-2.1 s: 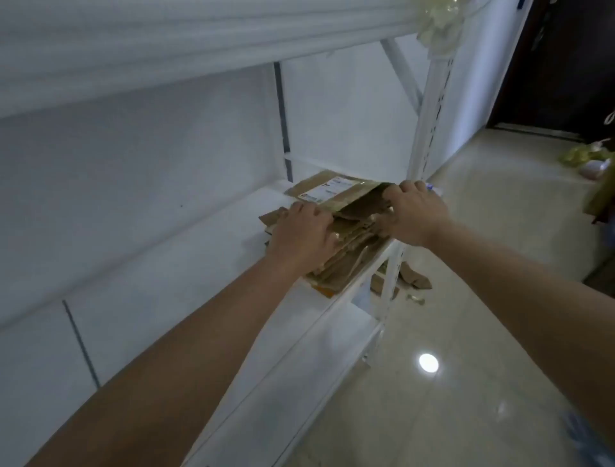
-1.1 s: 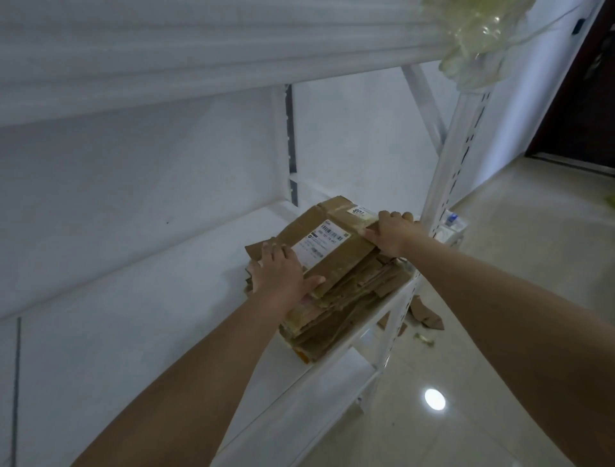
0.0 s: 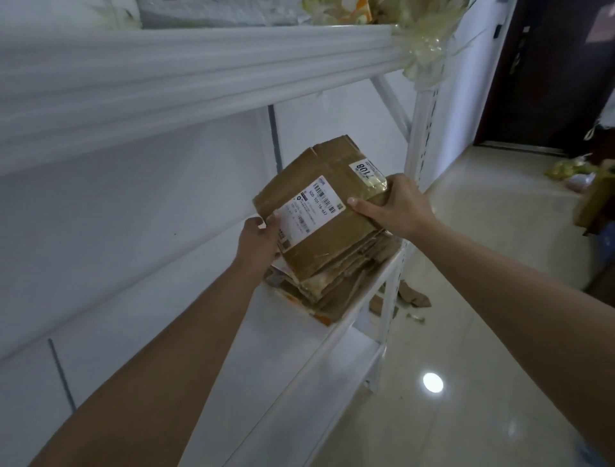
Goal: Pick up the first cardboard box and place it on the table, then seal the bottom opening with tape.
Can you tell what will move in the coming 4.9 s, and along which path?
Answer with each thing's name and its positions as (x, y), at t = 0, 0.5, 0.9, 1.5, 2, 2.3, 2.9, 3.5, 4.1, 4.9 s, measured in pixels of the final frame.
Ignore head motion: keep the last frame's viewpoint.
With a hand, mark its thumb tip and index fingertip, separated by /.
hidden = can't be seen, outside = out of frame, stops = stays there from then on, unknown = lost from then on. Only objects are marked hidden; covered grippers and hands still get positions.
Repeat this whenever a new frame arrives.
small brown cardboard box: (322, 207) (248, 299) outside hidden hidden hidden hidden hidden hidden hidden
left hand: (275, 210)/(265, 218) (164, 290)/(187, 292) outside unknown
right hand: (343, 197)/(377, 194) (312, 246)/(320, 274) outside/(260, 451) outside unknown

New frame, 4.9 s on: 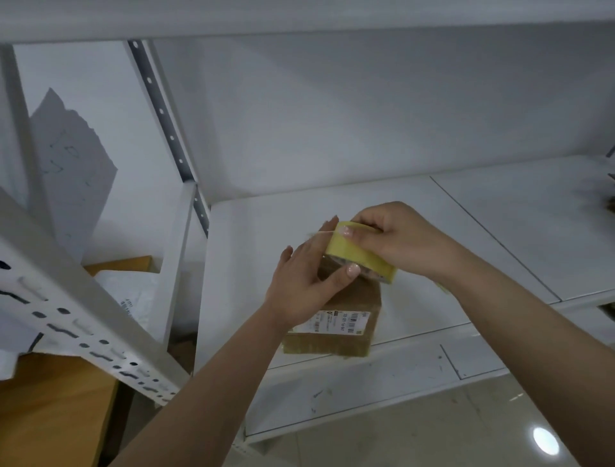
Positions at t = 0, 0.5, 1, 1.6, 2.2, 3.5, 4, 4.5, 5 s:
small brown cardboard box: (334, 310) (326, 313) (320, 308) (320, 308) (328, 310) (343, 312) (311, 287) (309, 287) (315, 288)
yellowish roll of packing tape: (361, 252) (335, 257) (336, 257) (346, 266) (344, 268) (428, 312) (387, 299) stops
yellow utility knife: (434, 275) (434, 275) (434, 275) hidden hidden hidden hidden (429, 270) (355, 217)
left hand: (360, 259)/(350, 226) (291, 227)/(310, 214) (256, 225)/(287, 221) (239, 247)/(264, 245) (281, 287)/(290, 282) (350, 319)/(332, 250) (360, 243)/(349, 235) (353, 249)/(345, 239) (355, 218)/(361, 236)
right hand: (337, 226)/(345, 245) (330, 267)/(342, 270) (322, 234)/(334, 250) (295, 248)/(331, 258) (299, 235)/(319, 247) (382, 277)/(405, 295) (370, 248)/(376, 281) (435, 274)/(446, 275) (352, 237)/(361, 233)

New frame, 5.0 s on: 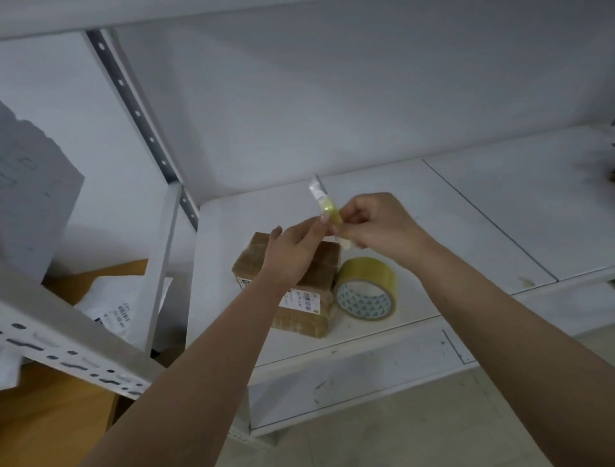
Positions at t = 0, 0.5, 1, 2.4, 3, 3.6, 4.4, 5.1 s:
small brown cardboard box: (288, 285) (283, 287) (283, 288) (283, 281) (303, 272) (307, 278) (307, 278) (308, 269)
yellowish roll of packing tape: (366, 289) (365, 291) (400, 311) (415, 313) (405, 298) (386, 296) (416, 270) (378, 306)
yellow utility knife: (330, 209) (296, 208) (306, 232) (332, 242) (330, 268) (335, 228) (241, 281) (245, 263)
left hand: (328, 211)/(340, 228) (305, 199)/(314, 211) (318, 218)/(320, 248) (339, 256)/(323, 242) (331, 292)/(341, 253) (368, 230)/(350, 249) (257, 263)/(261, 288) (278, 281)/(290, 316)
right hand: (328, 230)/(336, 225) (334, 264)/(343, 252) (354, 280)/(371, 271) (398, 275)/(400, 281) (387, 256)/(390, 262) (361, 242)/(360, 243) (367, 250)/(385, 251) (339, 279)/(349, 281)

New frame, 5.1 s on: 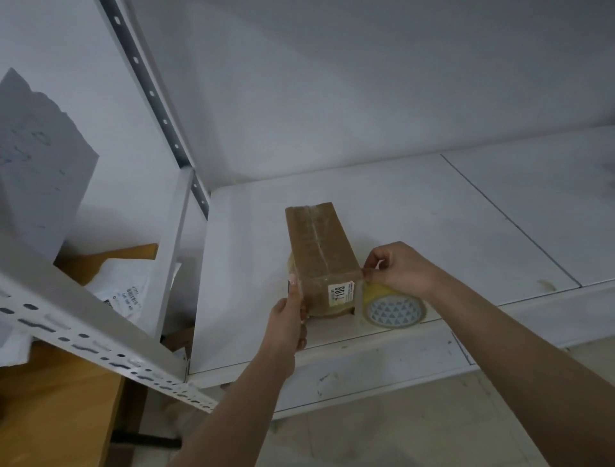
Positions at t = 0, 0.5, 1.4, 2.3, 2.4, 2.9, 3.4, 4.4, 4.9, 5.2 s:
small brown cardboard box: (322, 262) (331, 259) (329, 260) (328, 258) (330, 260) (330, 259) (329, 259) (333, 259) (339, 265) (336, 262)
yellowish roll of packing tape: (393, 303) (383, 314) (403, 317) (419, 327) (421, 329) (428, 341) (434, 324) (447, 313) (442, 307) (435, 306)
yellow utility knife: (260, 251) (261, 242) (362, 227) (383, 274) (380, 257) (374, 236) (355, 218) (382, 221) (385, 243) (336, 243)
left hand: (292, 273)/(302, 308) (280, 230)/(275, 245) (367, 217)/(358, 247) (374, 262)/(356, 272) (379, 251)/(356, 261) (357, 259)/(353, 253) (370, 244)/(341, 215) (393, 230)/(358, 217) (397, 259)/(375, 232) (351, 273)/(360, 230)
right hand: (354, 273)/(364, 276) (359, 269)/(365, 285) (368, 288)/(366, 281) (393, 280)/(390, 294) (395, 284)/(391, 296) (406, 303)/(406, 315) (414, 285)/(409, 290) (427, 269)/(423, 273) (424, 263)/(419, 266) (415, 263)/(408, 266)

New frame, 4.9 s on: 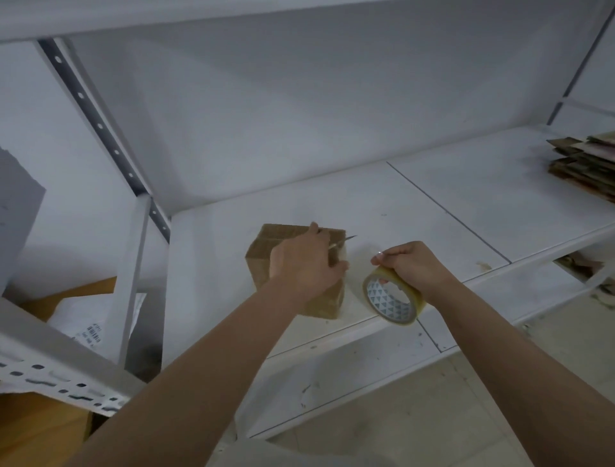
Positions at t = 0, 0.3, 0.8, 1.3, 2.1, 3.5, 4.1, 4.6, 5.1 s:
yellowish roll of packing tape: (393, 295) (386, 294) (377, 281) (349, 298) (363, 281) (388, 273) (353, 304) (351, 306) (338, 312)
yellow utility knife: (336, 244) (290, 248) (274, 221) (267, 240) (282, 211) (214, 251) (259, 285) (226, 269) (305, 235)
left hand: (347, 257)/(327, 235) (306, 273)/(312, 234) (277, 229)/(283, 246) (283, 250)/(273, 253) (287, 224)/(302, 224) (236, 247)/(228, 268) (275, 278)/(276, 297) (260, 261)/(245, 277) (318, 262)/(299, 252)
right hand: (373, 257)/(369, 261) (364, 258)/(359, 262) (353, 242)/(346, 250) (324, 256)/(322, 264) (334, 233)/(325, 241) (337, 238)/(360, 246) (325, 263)/(338, 275) (321, 262)/(333, 281) (329, 293)/(323, 288)

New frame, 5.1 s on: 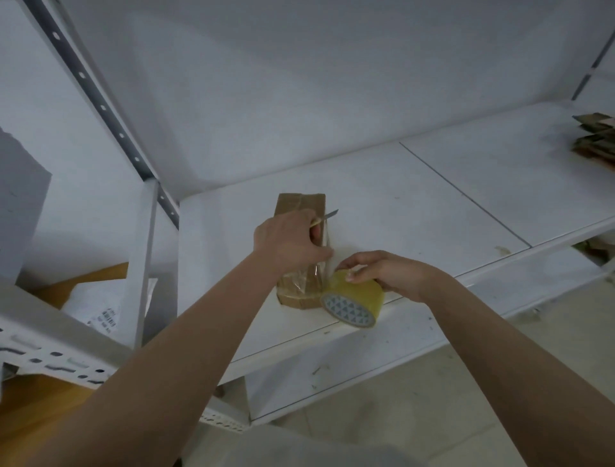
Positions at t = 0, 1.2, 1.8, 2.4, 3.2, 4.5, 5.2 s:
yellowish roll of packing tape: (353, 299) (385, 311) (389, 312) (373, 327) (397, 302) (390, 247) (408, 256)
yellow utility knife: (319, 220) (346, 253) (354, 264) hidden hidden (335, 211) (235, 276)
left hand: (332, 247)/(313, 237) (344, 245)/(325, 259) (350, 248)/(329, 261) (337, 247)/(318, 229) (349, 238)/(312, 204) (359, 220)/(359, 238) (232, 289)/(229, 289)
right hand: (344, 279)/(337, 273) (359, 270)/(357, 282) (363, 266)/(360, 279) (357, 282)/(353, 298) (380, 255)/(376, 268) (392, 196)/(393, 193) (381, 259)/(382, 243)

